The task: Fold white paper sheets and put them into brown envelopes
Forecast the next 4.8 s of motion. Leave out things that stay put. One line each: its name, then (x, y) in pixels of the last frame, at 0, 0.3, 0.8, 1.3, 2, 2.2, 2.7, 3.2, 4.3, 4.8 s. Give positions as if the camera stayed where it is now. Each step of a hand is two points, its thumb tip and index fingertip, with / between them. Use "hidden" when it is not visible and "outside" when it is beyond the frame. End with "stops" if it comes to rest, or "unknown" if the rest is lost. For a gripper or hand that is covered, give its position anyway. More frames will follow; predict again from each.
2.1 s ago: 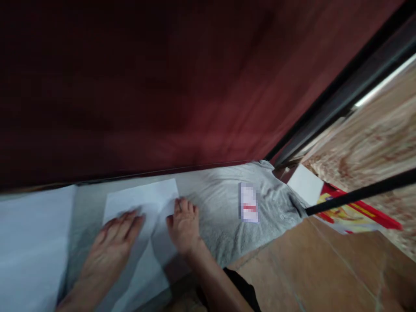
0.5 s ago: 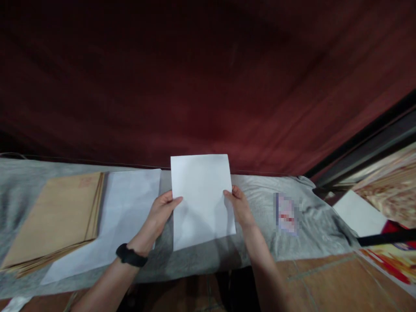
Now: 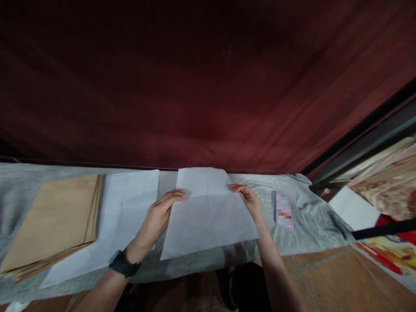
white paper sheet: (207, 198) (202, 210) (203, 221) (203, 211) (202, 200) stops
left hand: (174, 204)/(185, 203) (173, 221)/(188, 210) (178, 252)/(191, 239) (183, 214)/(183, 217) (183, 201)/(178, 210) (182, 201)/(179, 209) (182, 197)/(178, 198) (181, 200)/(179, 196) (201, 205)/(200, 193) (195, 207)/(198, 193)
right hand: (235, 195)/(235, 195) (231, 219)/(219, 211) (229, 241)/(217, 233) (226, 214)/(225, 219) (224, 203)/(226, 205) (224, 202)/(226, 202) (224, 198)/(227, 199) (223, 195)/(227, 190) (210, 203)/(212, 191) (199, 199)/(200, 188)

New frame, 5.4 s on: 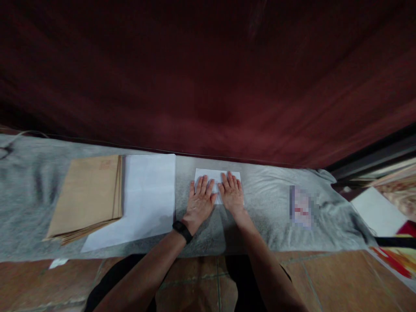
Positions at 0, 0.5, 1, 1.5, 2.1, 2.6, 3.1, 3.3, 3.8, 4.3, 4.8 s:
white paper sheet: (218, 186) (219, 186) (219, 186) (219, 185) (223, 179) (222, 200) stops
left hand: (215, 195)/(213, 181) (215, 199)/(213, 185) (214, 199)/(212, 184) (212, 197)/(210, 184) (218, 193)/(214, 187) (211, 208)/(209, 198) (201, 202)/(200, 194) (218, 202)/(218, 189) (217, 203)/(211, 186) (218, 204)/(214, 189) (220, 230)/(221, 208)
right hand: (221, 186)/(223, 175) (230, 188)/(236, 178) (239, 189)/(243, 183) (238, 191)/(238, 193) (230, 199)/(230, 195) (243, 193)/(242, 188) (215, 208)/(215, 194) (216, 207)/(215, 194) (230, 202)/(231, 189) (226, 209)/(226, 194) (231, 211)/(229, 196)

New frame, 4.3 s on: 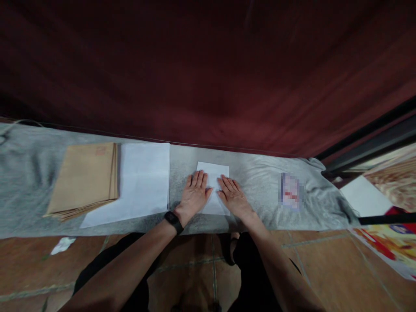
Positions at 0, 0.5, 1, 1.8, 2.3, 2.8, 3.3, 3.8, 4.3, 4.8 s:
white paper sheet: (213, 186) (212, 187) (211, 187) (214, 187) (212, 183) (212, 179) (213, 178) (213, 166) (212, 175) (207, 182)
left hand: (210, 189)/(207, 175) (212, 211)/(213, 192) (199, 213)/(211, 199) (201, 204)/(206, 203) (198, 189)/(198, 190) (197, 180)/(195, 186) (200, 180)/(199, 184) (199, 174)/(194, 178) (204, 187)/(197, 189) (204, 198)/(203, 196)
right hand: (219, 193)/(218, 180) (223, 195)/(221, 182) (229, 211)/(221, 193) (227, 206)/(219, 199) (227, 190)/(226, 194) (226, 184)/(226, 186) (227, 183)/(225, 184) (236, 174)/(233, 174) (237, 174)/(237, 164) (205, 187)/(203, 179)

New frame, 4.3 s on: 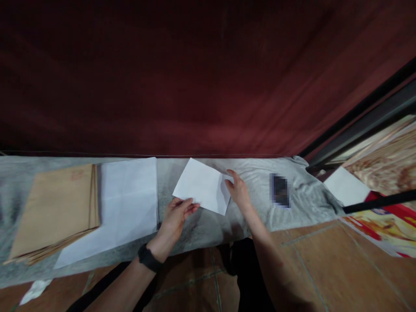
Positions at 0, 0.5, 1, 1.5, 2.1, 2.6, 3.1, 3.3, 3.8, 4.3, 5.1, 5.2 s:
white paper sheet: (203, 186) (198, 194) (197, 196) (197, 197) (201, 196) (196, 197) (198, 198) (198, 199) (201, 198) stops
left hand: (195, 200)/(188, 203) (196, 211)/(195, 209) (197, 212)/(194, 225) (205, 196)/(199, 184) (190, 197)/(180, 184) (178, 197)/(179, 186) (194, 197)/(193, 185) (207, 199)/(203, 185) (192, 200)/(185, 186) (193, 200)/(190, 185) (204, 210)/(202, 194) unknown
right hand: (228, 181)/(227, 171) (197, 200)/(194, 191) (195, 202)/(195, 190) (199, 202)/(196, 188) (216, 191)/(220, 181) (217, 188)/(221, 178) (199, 201)/(199, 188) (202, 201)/(200, 187) (216, 194)/(218, 183) (201, 204)/(200, 191) (217, 200)/(216, 187) (222, 196)/(223, 185)

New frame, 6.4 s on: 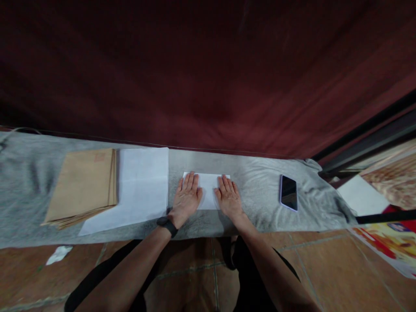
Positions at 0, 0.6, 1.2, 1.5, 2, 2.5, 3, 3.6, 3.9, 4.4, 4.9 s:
white paper sheet: (207, 191) (209, 191) (210, 191) (221, 175) (210, 187) (211, 196) (212, 196) (211, 191) stops
left hand: (199, 190)/(197, 177) (196, 190)/(190, 177) (196, 191)/(189, 178) (197, 184)/(188, 169) (197, 185)/(203, 177) (198, 213)/(207, 211) (197, 200)/(192, 207) (195, 190)/(193, 195) (195, 189)/(193, 192) (196, 188)/(193, 189) (196, 187)/(194, 187)
right hand: (217, 190)/(219, 178) (232, 190)/(235, 180) (227, 191)/(229, 194) (243, 175)/(242, 178) (221, 203)/(216, 202) (221, 215)/(215, 210) (227, 203)/(229, 212) (224, 195)/(225, 198) (225, 194)/(227, 195) (225, 193)/(230, 192) (226, 193)/(232, 190)

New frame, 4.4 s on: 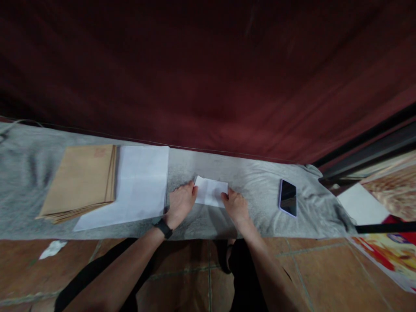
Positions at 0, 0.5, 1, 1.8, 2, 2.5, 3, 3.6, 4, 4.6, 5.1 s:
white paper sheet: (211, 192) (212, 191) (211, 191) (211, 192) (211, 192) (211, 193) (215, 192) (215, 192) (212, 191) (215, 184) (212, 188)
left hand: (195, 188)/(192, 189) (195, 187)/(193, 188) (196, 187)/(193, 186) (208, 196)/(213, 184) (212, 198)/(212, 183) (211, 197)/(210, 183) (212, 196)/(207, 181) (209, 195)/(207, 181) (209, 195)/(204, 181) (206, 188)/(199, 169) (194, 191)/(207, 185)
right hand: (224, 195)/(229, 194) (224, 195)/(231, 192) (209, 199)/(211, 185) (211, 201)/(211, 188) (213, 200)/(211, 187) (221, 199)/(223, 187) (226, 199)/(227, 187) (223, 196)/(225, 186) (220, 190)/(221, 179) (227, 184)/(226, 183) (224, 199)/(215, 192)

